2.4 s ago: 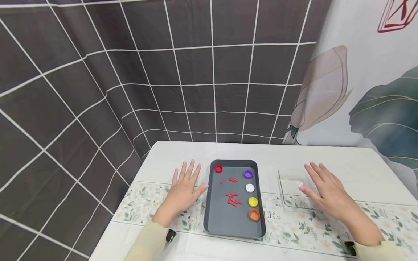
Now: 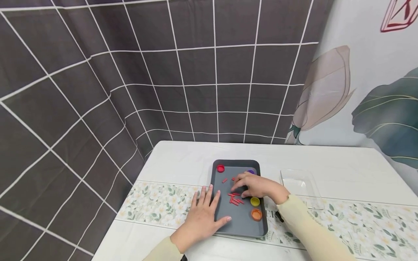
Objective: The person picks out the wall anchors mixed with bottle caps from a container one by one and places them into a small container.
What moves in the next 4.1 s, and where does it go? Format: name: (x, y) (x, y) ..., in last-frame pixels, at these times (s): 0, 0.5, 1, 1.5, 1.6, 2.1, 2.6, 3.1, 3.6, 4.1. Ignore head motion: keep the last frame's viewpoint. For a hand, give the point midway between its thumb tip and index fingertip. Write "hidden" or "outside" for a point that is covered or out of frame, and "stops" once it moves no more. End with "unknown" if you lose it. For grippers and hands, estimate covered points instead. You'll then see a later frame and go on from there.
red wall anchor: (236, 194) (236, 194) (235, 194) (236, 194) (236, 194) (236, 193) (234, 184) (242, 181) (258, 175) (278, 174)
right hand: (239, 195) (238, 196) (238, 195) (239, 197) (239, 196) (239, 195) (237, 187) (245, 184) (263, 178) (283, 177)

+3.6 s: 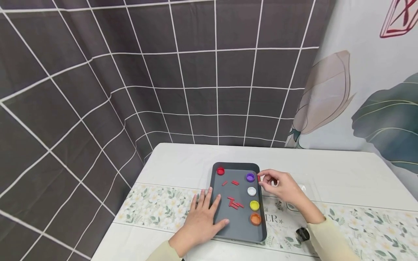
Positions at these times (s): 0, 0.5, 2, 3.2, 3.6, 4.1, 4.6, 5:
red wall anchor: (259, 178) (278, 177) (293, 195) stops
right hand: (263, 181) (283, 180) (284, 182) (235, 200) stops

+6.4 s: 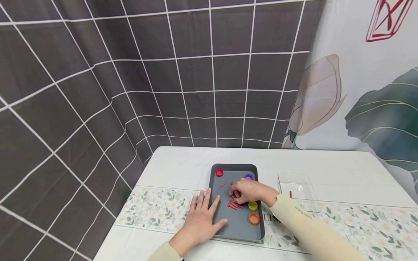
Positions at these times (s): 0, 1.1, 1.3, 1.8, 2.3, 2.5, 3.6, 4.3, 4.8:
red wall anchor: (233, 197) (245, 181) (253, 178) (272, 176) (288, 175) (292, 176) hidden hidden (294, 186)
right hand: (235, 200) (249, 184) (257, 181) (275, 179) (292, 178) (296, 178) (292, 178) (265, 184) (252, 190)

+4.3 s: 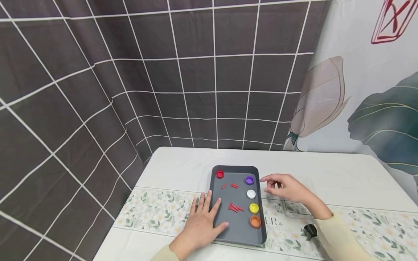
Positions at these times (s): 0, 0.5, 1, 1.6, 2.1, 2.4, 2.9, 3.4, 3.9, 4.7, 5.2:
red wall anchor: (240, 209) (240, 209) (240, 209) (240, 209) (240, 209) (240, 208) (240, 206) (245, 194) (260, 186) (285, 184) (299, 187)
right hand: (267, 187) (253, 193) (245, 204) (242, 211) (242, 212) (242, 212) (242, 207) (248, 197) (263, 188) (289, 186) (304, 189)

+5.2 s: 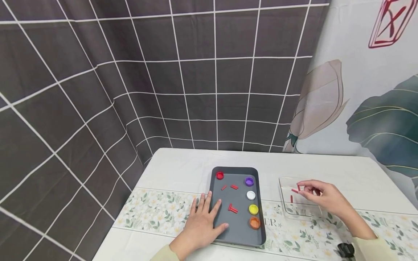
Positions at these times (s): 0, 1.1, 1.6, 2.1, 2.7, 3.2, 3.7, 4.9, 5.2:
red wall anchor: (298, 188) (295, 201) stops
right hand: (303, 190) (292, 186) (267, 184) (246, 187) (238, 188) (236, 190) stops

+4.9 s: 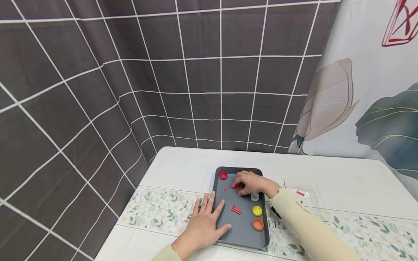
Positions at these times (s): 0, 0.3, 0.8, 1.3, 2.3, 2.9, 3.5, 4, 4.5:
red wall anchor: (236, 190) (236, 191) (234, 186) (244, 186) (286, 183) (293, 185) (291, 197) hidden hidden
right hand: (239, 193) (239, 192) (238, 188) (248, 188) (290, 185) (299, 187) (290, 185) (265, 186) (247, 187)

